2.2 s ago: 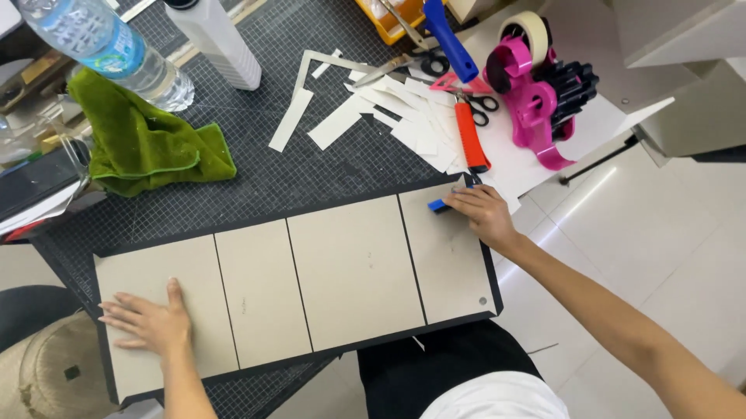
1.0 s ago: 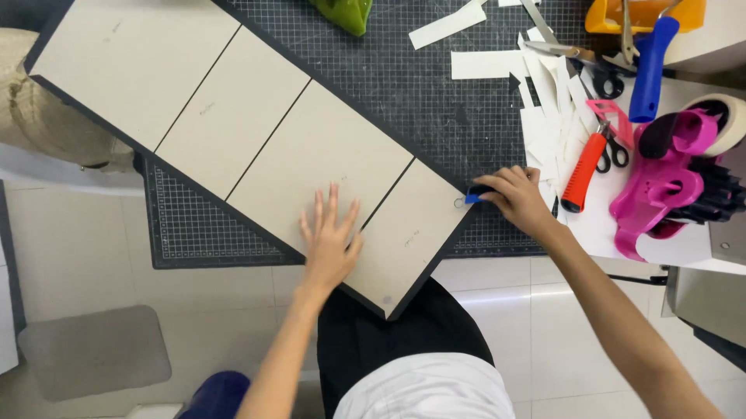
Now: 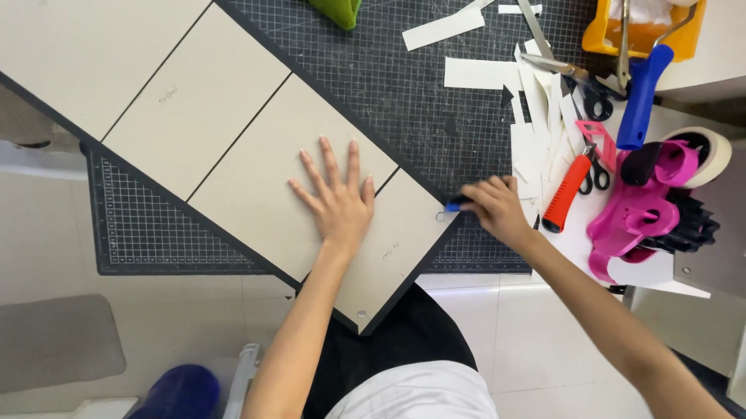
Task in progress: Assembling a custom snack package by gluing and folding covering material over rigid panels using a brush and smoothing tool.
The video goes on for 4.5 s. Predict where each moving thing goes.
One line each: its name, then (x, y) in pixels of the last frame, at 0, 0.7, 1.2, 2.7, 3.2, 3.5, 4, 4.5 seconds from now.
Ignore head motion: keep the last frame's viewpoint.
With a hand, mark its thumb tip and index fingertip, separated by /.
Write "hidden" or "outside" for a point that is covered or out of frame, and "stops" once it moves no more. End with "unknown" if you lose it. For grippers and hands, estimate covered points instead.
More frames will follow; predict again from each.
blue and black squeegee: (462, 204) (430, 175) (391, 168) (341, 109) (342, 107) (289, 63) (269, 81) (367, 47)
left hand: (370, 180)/(355, 143) (369, 178)/(354, 142) (368, 178)/(354, 142) (349, 175)/(334, 149) (346, 174)/(332, 149) (340, 174)/(331, 147) (343, 174)/(331, 147) (380, 182)/(371, 152)
right hand: (461, 206)/(459, 194) (425, 173)/(420, 165) (390, 167)/(384, 161) (338, 117)/(331, 102) (337, 120)/(335, 104) (283, 71)/(277, 56) (262, 92)/(258, 78) (365, 50)/(357, 49)

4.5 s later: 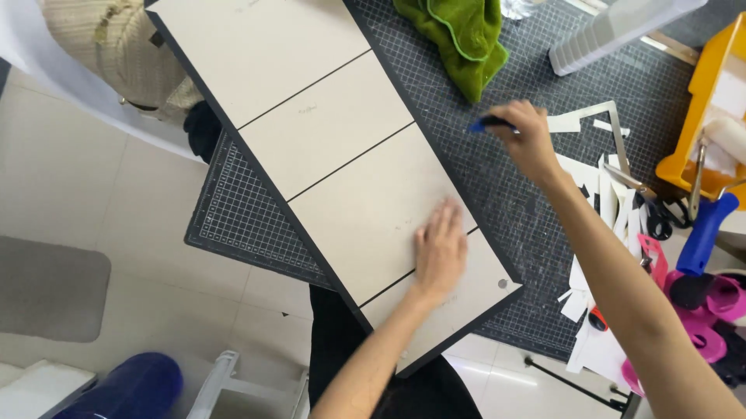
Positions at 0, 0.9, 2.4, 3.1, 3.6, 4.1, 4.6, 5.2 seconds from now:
four-panel board with black covering: (340, 147) (398, 203) (388, 192) stops
blue and black squeegee: (492, 123) (491, 176) (407, 116) (452, 104) (468, 148) (461, 138) (446, 110) (465, 140)
left hand: (462, 236)/(462, 208) (388, 168)/(365, 134) (390, 168)/(368, 131) (389, 165)/(355, 130) stops
right hand: (488, 125)/(484, 123) (489, 191)/(477, 188) (400, 128)/(406, 114) (453, 117)/(434, 114) (469, 164)/(450, 157) (462, 154)/(444, 146) (456, 120)/(438, 114) (467, 154)/(448, 145)

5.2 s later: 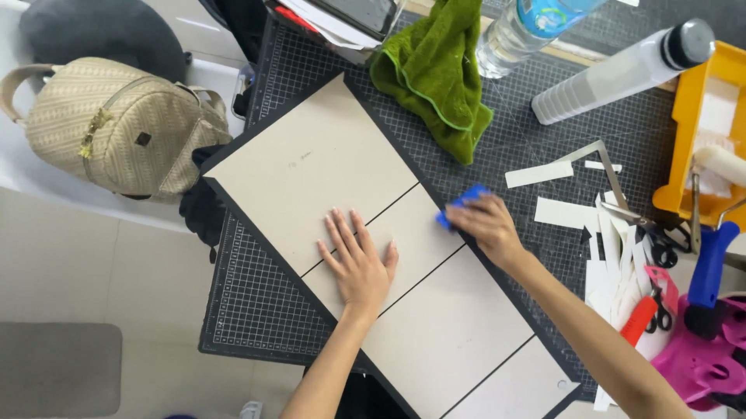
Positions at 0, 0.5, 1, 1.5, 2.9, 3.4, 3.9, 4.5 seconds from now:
four-panel board with black covering: (394, 274) (394, 274) (402, 291) (393, 309) (320, 360) (356, 315) (420, 372) (427, 367)
blue and black squeegee: (462, 206) (362, 114) (401, 195) (242, 109) outside (498, 404) (554, 402) outside
left hand: (391, 243)/(355, 215) (393, 246)/(356, 217) (245, 201)/(228, 177) (236, 243)/(222, 224) unknown
right hand: (465, 218)/(446, 215) (369, 134)/(373, 111) (419, 204)/(411, 177) (279, 129)/(262, 113) (424, 388)/(434, 407) (486, 306)/(481, 297) (533, 348)/(544, 325) (554, 400)/(587, 404)

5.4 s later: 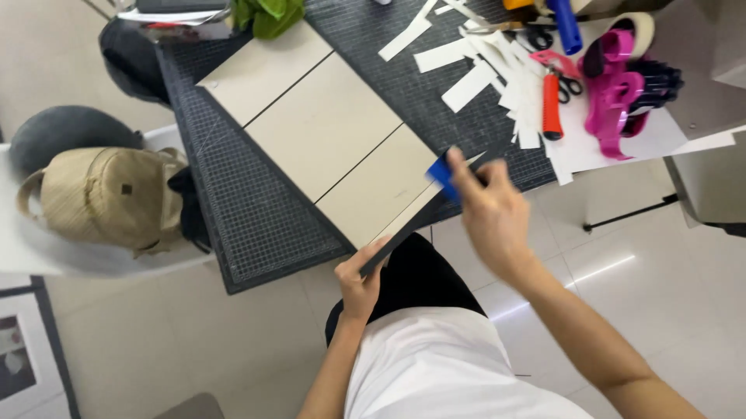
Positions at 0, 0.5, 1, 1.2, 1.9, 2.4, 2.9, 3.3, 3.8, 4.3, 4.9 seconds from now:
four-panel board with black covering: (356, 169) (336, 170) (320, 171) (321, 165) (326, 166) (329, 165) (329, 165) (326, 174) (309, 209) (306, 224) (310, 209)
blue and black squeegee: (450, 176) (485, 126) (492, 126) stops
wooden glue brush: hidden hidden outside outside outside outside outside outside (532, 198) (529, 257) (524, 205)
right hand: (464, 183)/(451, 156) (492, 131)/(488, 111) (530, 8)/outside outside outside outside outside outside (525, 194)/(527, 198) (492, 266)/(494, 263) (494, 206)/(495, 207)

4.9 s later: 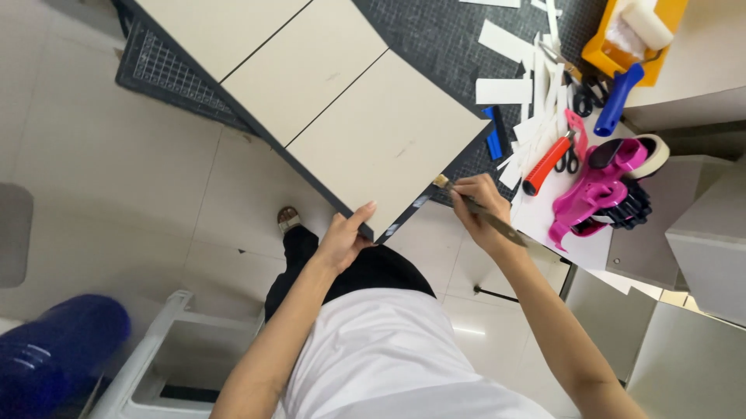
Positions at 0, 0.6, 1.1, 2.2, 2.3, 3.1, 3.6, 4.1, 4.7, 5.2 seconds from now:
four-panel board with black covering: (280, 47) (295, 39) (294, 40) (276, 51) (276, 50) (286, 42) (299, 38) (308, 35) (318, 29) (313, 28)
wooden glue brush: (479, 209) (526, 165) (489, 189) (485, 202) (476, 206) (440, 243) (482, 176) (539, 129) (564, 119) (528, 151)
left hand: (379, 202)/(380, 207) (377, 204)/(378, 204) (376, 199)/(377, 196) (383, 199)/(380, 203) (384, 198)/(381, 202) (383, 194)/(381, 199) (381, 197)/(380, 199) (386, 192)/(384, 191) (388, 190)/(389, 191) (383, 192)/(380, 193)
right hand: (454, 192)/(455, 193) (499, 149)/(502, 150) (466, 171)/(466, 176) (460, 183)/(461, 187) (456, 190)/(458, 194) (421, 227)/(424, 231) (469, 158)/(472, 166) (512, 114)/(517, 122) (534, 107)/(529, 119) (499, 138)/(499, 141)

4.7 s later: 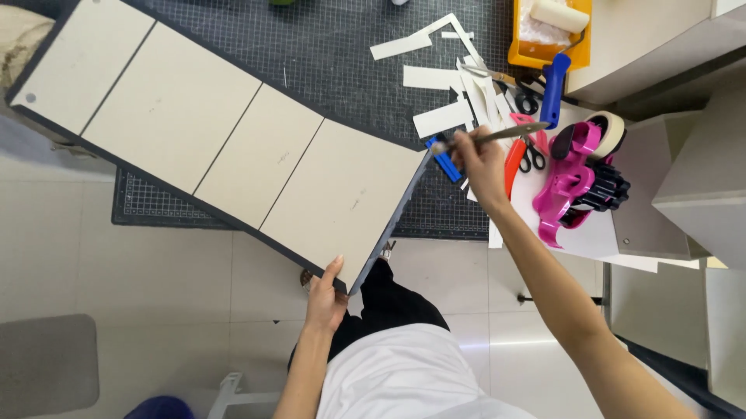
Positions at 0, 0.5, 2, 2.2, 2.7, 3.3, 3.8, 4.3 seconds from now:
wooden glue brush: (490, 136) (472, 172) (458, 202) (451, 218) (440, 260) (440, 221) (547, 48) (548, 57)
left hand: (343, 250)/(347, 249) (343, 251)/(343, 251) (343, 250)/(344, 255) (342, 249)/(344, 252) (342, 247)/(344, 247) (350, 230)/(336, 243) (333, 268)/(339, 259) (321, 278)/(322, 271)
right hand: (458, 135)/(459, 145) (442, 168)/(443, 171) (432, 187)/(430, 194) (431, 209)/(429, 219) (404, 250)/(406, 255) (445, 209)/(424, 216) (539, 63)/(529, 46) (418, 188)/(411, 194)

